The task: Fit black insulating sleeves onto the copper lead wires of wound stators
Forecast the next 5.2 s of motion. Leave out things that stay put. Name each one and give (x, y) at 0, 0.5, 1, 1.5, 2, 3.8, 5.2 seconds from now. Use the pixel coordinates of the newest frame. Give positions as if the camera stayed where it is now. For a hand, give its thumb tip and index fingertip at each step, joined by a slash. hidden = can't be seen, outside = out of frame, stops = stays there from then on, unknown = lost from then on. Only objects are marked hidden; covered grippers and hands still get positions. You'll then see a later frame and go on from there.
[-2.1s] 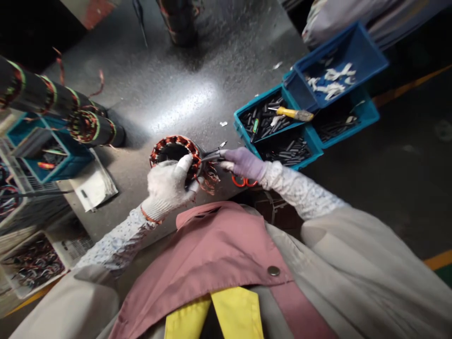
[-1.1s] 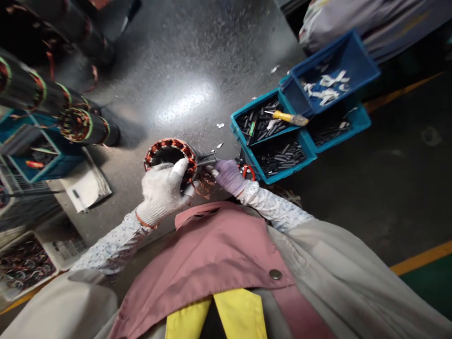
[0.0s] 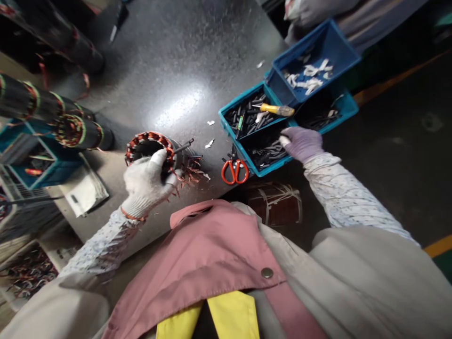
copper-wound stator: (150, 156) (150, 155) (150, 154) (144, 151) (141, 154) (145, 154) (144, 151)
black insulating sleeve: (278, 142) (202, 170) (194, 169) hidden hidden hidden hidden
left hand: (177, 171)/(167, 151) (174, 173)/(166, 153) (176, 173)/(166, 152) (170, 168)/(158, 152) (167, 168)/(156, 151) (170, 173)/(165, 147) (168, 174)/(165, 151)
right hand: (281, 138)/(280, 133) (200, 167)/(198, 167) (197, 168)/(193, 165) (190, 160)/(188, 161) (266, 157)/(265, 157) (197, 158)/(197, 160) (199, 160)/(199, 165)

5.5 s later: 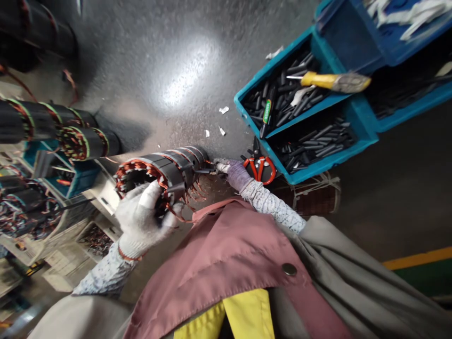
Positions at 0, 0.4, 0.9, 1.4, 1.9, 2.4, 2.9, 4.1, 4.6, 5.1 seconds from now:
copper-wound stator: (143, 184) (142, 184) (144, 183) (146, 182) (146, 183) (148, 186) (142, 184) hidden (135, 177) (138, 180)
right hand: (209, 164)/(207, 162) (210, 161)/(209, 162) (212, 162)/(213, 163) (212, 159)/(212, 164) (213, 164)/(212, 164) (213, 164)/(209, 164) (201, 164)/(205, 166) (260, 161)/(262, 138) (336, 76)/(346, 80) (254, 160)/(250, 158)

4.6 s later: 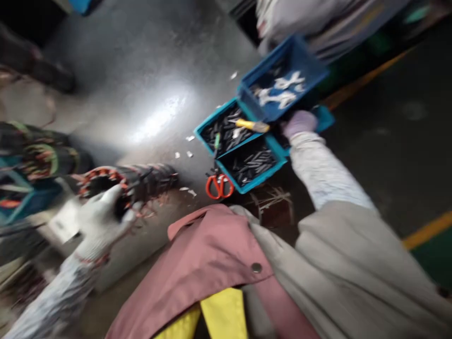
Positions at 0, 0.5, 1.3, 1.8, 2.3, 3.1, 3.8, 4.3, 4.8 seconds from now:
copper-wound stator: (103, 190) (106, 193) (107, 195) (108, 196) (109, 194) (112, 193) (110, 189) (110, 190) (95, 197)
black insulating sleeve: hidden (206, 178) (171, 186) (172, 188) (171, 181) (166, 181) (169, 186) hidden hidden
left hand: (133, 206)/(124, 188) (137, 205)/(125, 189) (137, 209)/(127, 192) (137, 209)/(129, 194) (139, 203)/(126, 188) (142, 202)/(129, 185) (141, 198)/(127, 182) stops
right hand: (255, 126)/(264, 128) (206, 176)/(206, 176) (177, 180)/(172, 179) (178, 182)/(175, 180) (179, 179)/(176, 173) (167, 181)/(166, 185) (172, 185)/(168, 178) (191, 171)/(191, 174) (275, 133)/(278, 131)

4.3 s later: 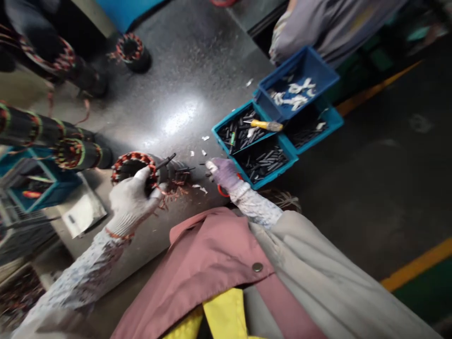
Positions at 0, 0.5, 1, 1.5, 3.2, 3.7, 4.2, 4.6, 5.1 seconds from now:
copper-wound stator: (135, 174) (122, 179) (133, 177) (140, 176) (144, 174) (148, 177) stops
yellow-handled screwdriver: (263, 124) (263, 124) (263, 124) (263, 124) (252, 128) (184, 228) (177, 234) (154, 228) (194, 161)
black insulating sleeve: hidden hidden (225, 169) (188, 173) hidden hidden hidden hidden hidden
left hand: (160, 184)/(147, 171) (160, 184)/(145, 175) (162, 188)/(149, 174) (166, 188)/(153, 174) (158, 195)/(154, 188) (164, 199)/(160, 190) (164, 198)/(159, 190) (163, 198)/(159, 193) (168, 196)/(163, 175)
right hand: (206, 165)/(205, 169) (287, 132)/(290, 131) (241, 161)/(236, 157) (193, 176)/(190, 175) (255, 127)/(252, 132) (182, 229)/(189, 220) (177, 224)/(186, 228) (155, 214)/(164, 223) (177, 159)/(194, 169)

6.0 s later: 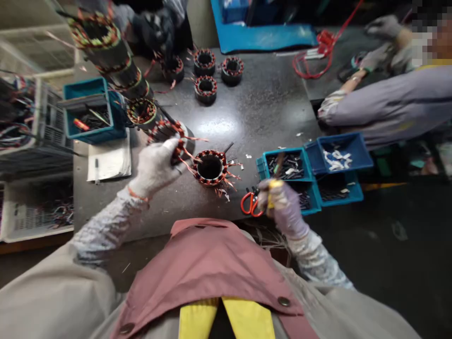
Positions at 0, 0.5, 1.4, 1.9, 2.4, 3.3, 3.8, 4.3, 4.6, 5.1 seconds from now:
copper-wound stator: (170, 142) (181, 147) stops
copper-wound stator: (210, 168) (210, 168) (209, 169) (208, 168) (169, 169) (174, 165) stops
copper-wound stator: hidden hidden hidden hidden (207, 169) (207, 169) (209, 171) (209, 167) (215, 129) (217, 112)
yellow-handled screwdriver: (273, 186) (231, 210) (263, 145) (218, 120) (227, 221) (205, 205) (261, 174) (258, 131) (233, 215) (205, 207)
left hand: (191, 160)/(181, 144) (188, 155)/(189, 146) (221, 185)/(217, 175) (218, 188)/(216, 177) (181, 178)/(174, 169) (204, 186)/(207, 180) (212, 186)/(214, 179) (213, 185)/(212, 179) (221, 143)/(216, 137) (196, 183)/(208, 176)
right hand: (267, 181)/(262, 187) (228, 204)/(226, 213) (253, 142)/(254, 152) (217, 115)/(217, 123) (223, 218)/(222, 226) (209, 184)/(200, 196) (257, 158)/(250, 168) (250, 126)/(243, 135) (231, 211)/(229, 218) (203, 203)/(200, 210)

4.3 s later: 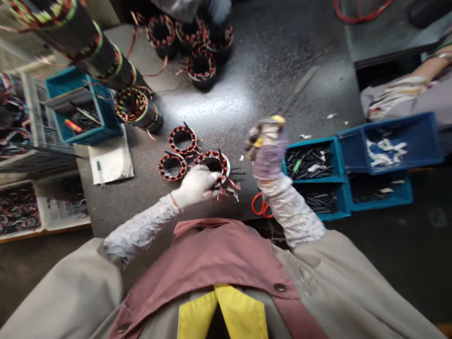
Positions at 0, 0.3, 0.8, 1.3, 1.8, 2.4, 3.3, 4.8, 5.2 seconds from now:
copper-wound stator: (212, 169) (218, 117) (218, 92) stops
copper-wound stator: hidden (212, 168) (214, 165) (215, 173) (214, 178) (202, 133) (189, 110) stops
copper-wound stator: hidden hidden hidden hidden hidden (216, 174) (213, 172) (206, 133) (206, 134)
yellow-handled screwdriver: (276, 122) (242, 220) (212, 208) (207, 204) (250, 145) (255, 203) (209, 195) hidden (262, 204)
left hand: (218, 187)/(218, 180) (227, 134)/(221, 125) (200, 183)/(213, 174) (209, 187)/(216, 183) (217, 189)/(221, 182) (211, 152)/(207, 142) (209, 186)/(212, 183) (211, 159)/(223, 150) (257, 163)/(262, 153)
right hand: (264, 117)/(254, 128) (239, 216)/(237, 221) (209, 204)/(207, 209) (210, 194)/(202, 205) (242, 140)/(238, 148) (248, 205)/(244, 211) (217, 185)/(207, 195) unknown

